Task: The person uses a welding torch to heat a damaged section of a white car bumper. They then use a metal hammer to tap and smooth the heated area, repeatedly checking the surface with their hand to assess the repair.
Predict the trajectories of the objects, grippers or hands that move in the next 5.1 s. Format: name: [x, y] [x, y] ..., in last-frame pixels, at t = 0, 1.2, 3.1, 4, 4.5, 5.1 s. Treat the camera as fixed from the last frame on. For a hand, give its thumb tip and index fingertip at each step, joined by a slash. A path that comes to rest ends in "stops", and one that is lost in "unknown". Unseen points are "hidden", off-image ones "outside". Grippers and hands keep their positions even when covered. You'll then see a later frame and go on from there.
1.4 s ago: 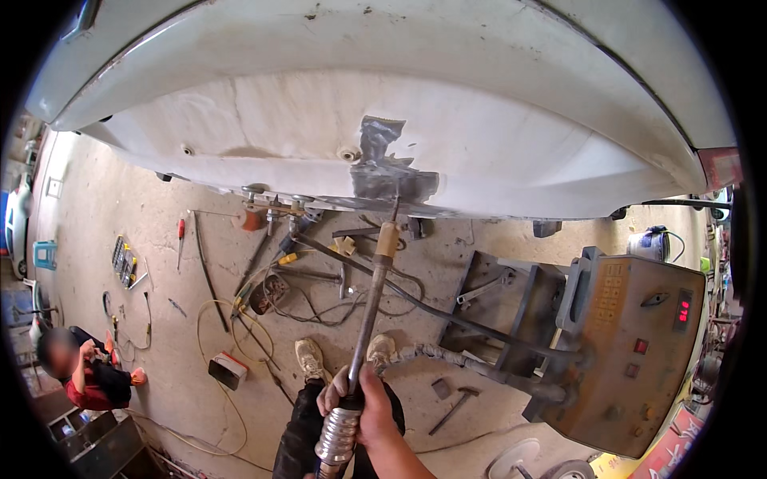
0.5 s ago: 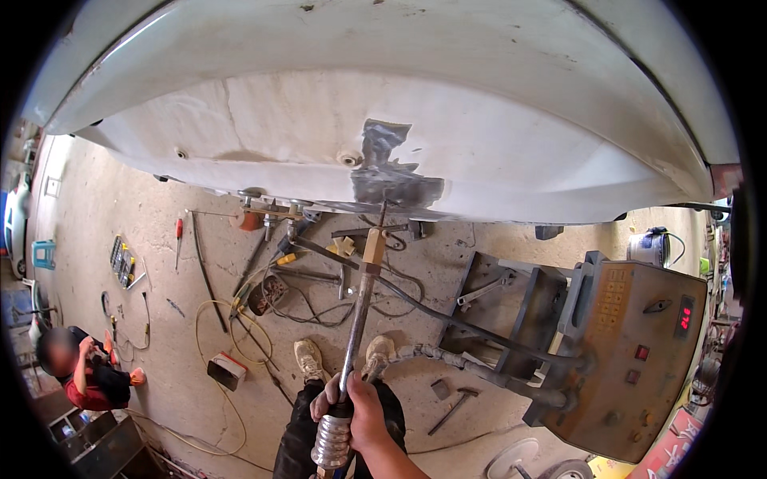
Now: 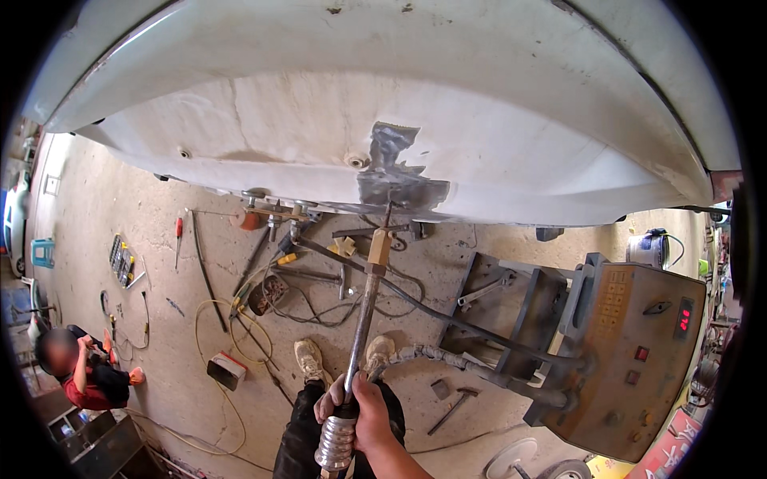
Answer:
left hand: [308, 463]/[334, 473] [292, 472]/[320, 476] [307, 469]/[332, 478] [319, 472]/outside [328, 468]/outside [321, 465]/outside
right hand: [366, 373]/[341, 398] [372, 369]/[349, 401] [359, 363]/[339, 390] [360, 371]/[338, 399] [366, 374]/[344, 399] [379, 350]/[349, 377]

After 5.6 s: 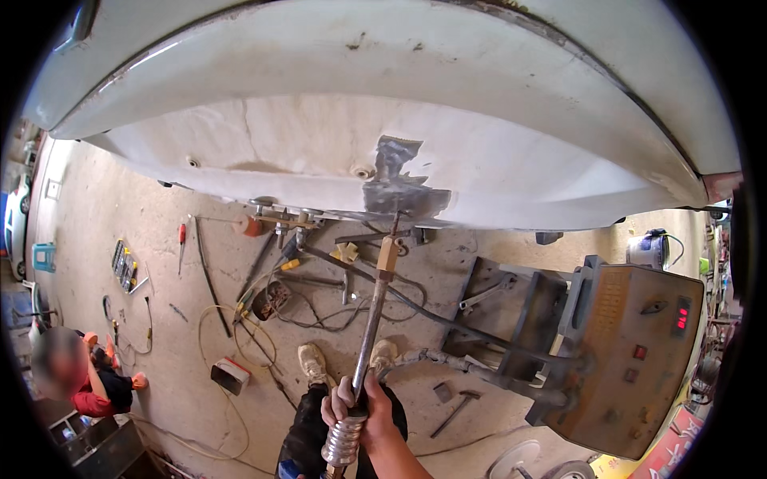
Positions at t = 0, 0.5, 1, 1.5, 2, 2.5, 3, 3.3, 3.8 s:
right hand: [375, 373]/[352, 401] [372, 373]/[347, 398] [375, 373]/[351, 397] [383, 346]/[357, 374] [378, 372]/[355, 398] [374, 380]/[354, 399] [374, 374]/[354, 396] [386, 352]/[361, 379] [382, 372]/[358, 398]

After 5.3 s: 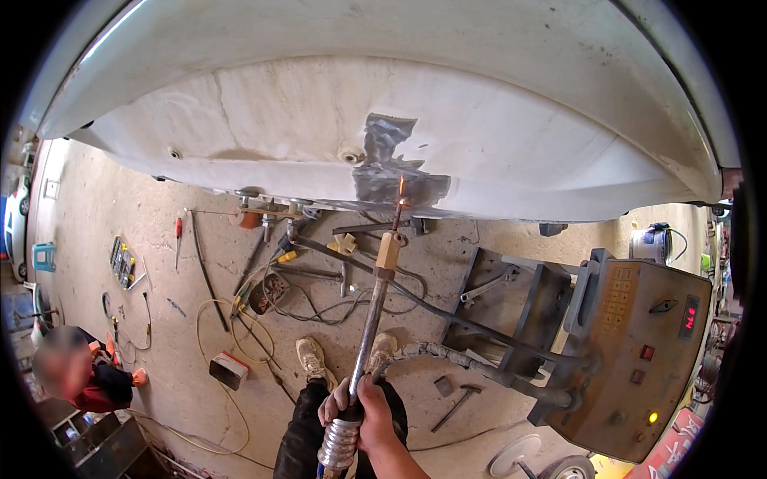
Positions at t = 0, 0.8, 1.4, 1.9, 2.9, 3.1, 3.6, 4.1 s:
right hand: [371, 378]/[345, 401] [375, 374]/[352, 403] [377, 379]/[353, 410] [368, 377]/[345, 404] [375, 374]/[355, 406] [369, 374]/[352, 405] [351, 378]/[330, 402] [357, 374]/[331, 395]

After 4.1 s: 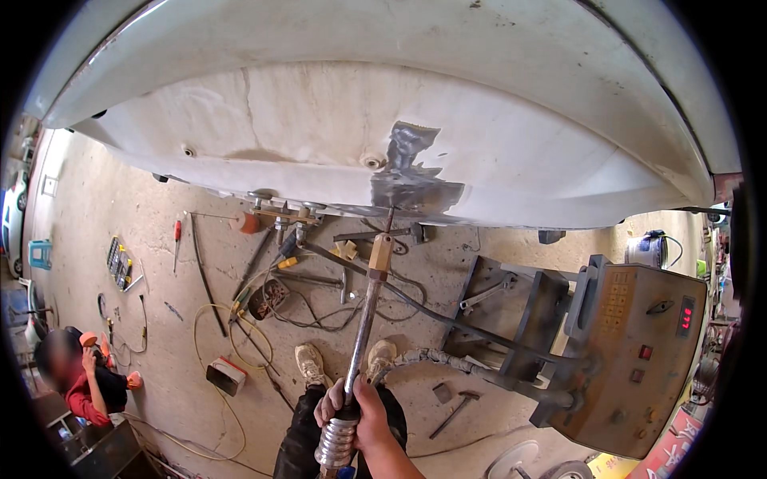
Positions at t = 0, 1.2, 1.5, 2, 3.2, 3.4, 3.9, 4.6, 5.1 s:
slide-hammer spot welding puller with brass tip: [362, 334] [361, 332] [369, 331] stops
right hand: [365, 378]/[339, 399] [365, 379]/[339, 404] [374, 379]/[344, 406] [380, 361]/[349, 393] [383, 379]/[349, 400] [383, 378]/[353, 398] [383, 377]/[351, 402] [383, 377]/[355, 403] [384, 376]/[356, 396]

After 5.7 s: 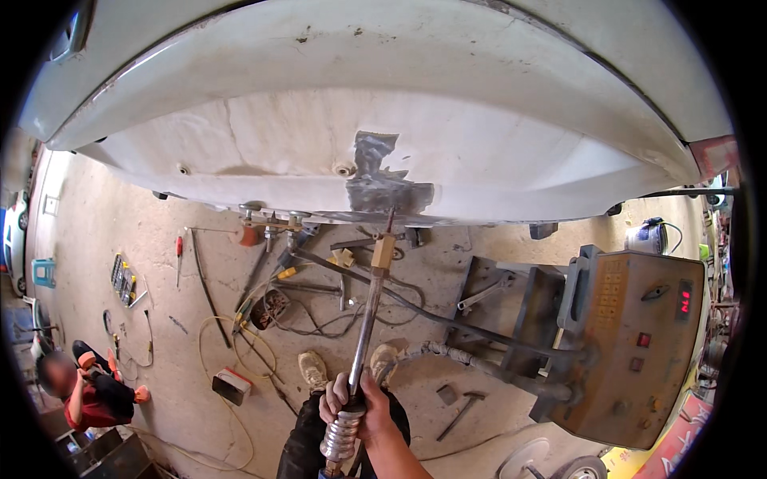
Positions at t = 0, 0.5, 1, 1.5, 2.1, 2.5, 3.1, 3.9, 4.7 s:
slide-hammer spot welding puller with brass tip: [366, 332] [343, 338] [423, 368] [404, 350] hidden hidden hidden hidden [414, 338]
left hand: [318, 463]/[333, 465] [338, 449]/[339, 435] [337, 338]/[328, 300] [382, 225]/[409, 195] [415, 217]/[394, 169] [451, 235]/[465, 184] [457, 234]/[495, 198] [496, 226]/[545, 188] [482, 214]/[534, 196]
right hand: [374, 372]/[349, 401] [344, 394]/[337, 416] [418, 401]/[413, 418] [407, 369]/[405, 368] [415, 317]/[416, 314] [416, 321]/[416, 320] [415, 324]/[415, 325] [403, 360]/[404, 364] [365, 312]/[368, 309]

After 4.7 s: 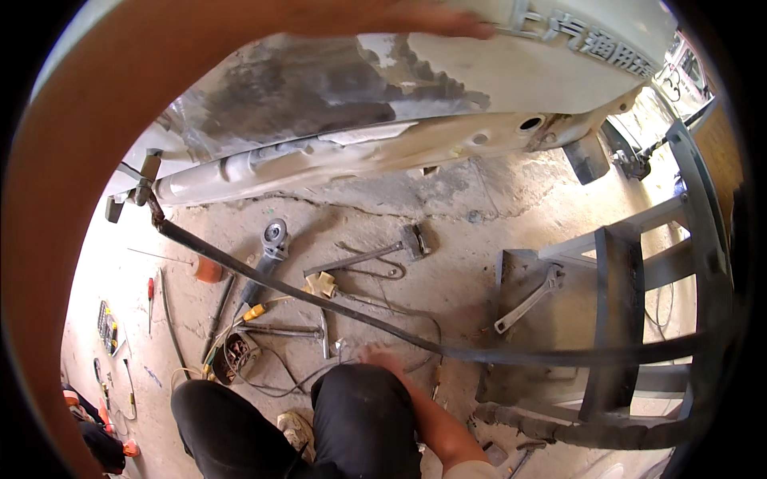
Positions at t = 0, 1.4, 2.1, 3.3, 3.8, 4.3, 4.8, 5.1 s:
metal body hammer with long shiny head: [300, 332] hidden [554, 426] [548, 123] [557, 185] [552, 182] [538, 116] [552, 120]
left hand: [479, 31]/outside [553, 80]/outside [466, 68]/outside [409, 101]/outside unknown
right hand: [362, 359]/[366, 355] [433, 398]/[430, 381] [495, 417]/[492, 398] [508, 193]/[491, 199] [501, 211]/[485, 211] [501, 205]/[477, 215] [501, 168]/[483, 200] [505, 164]/[482, 193]

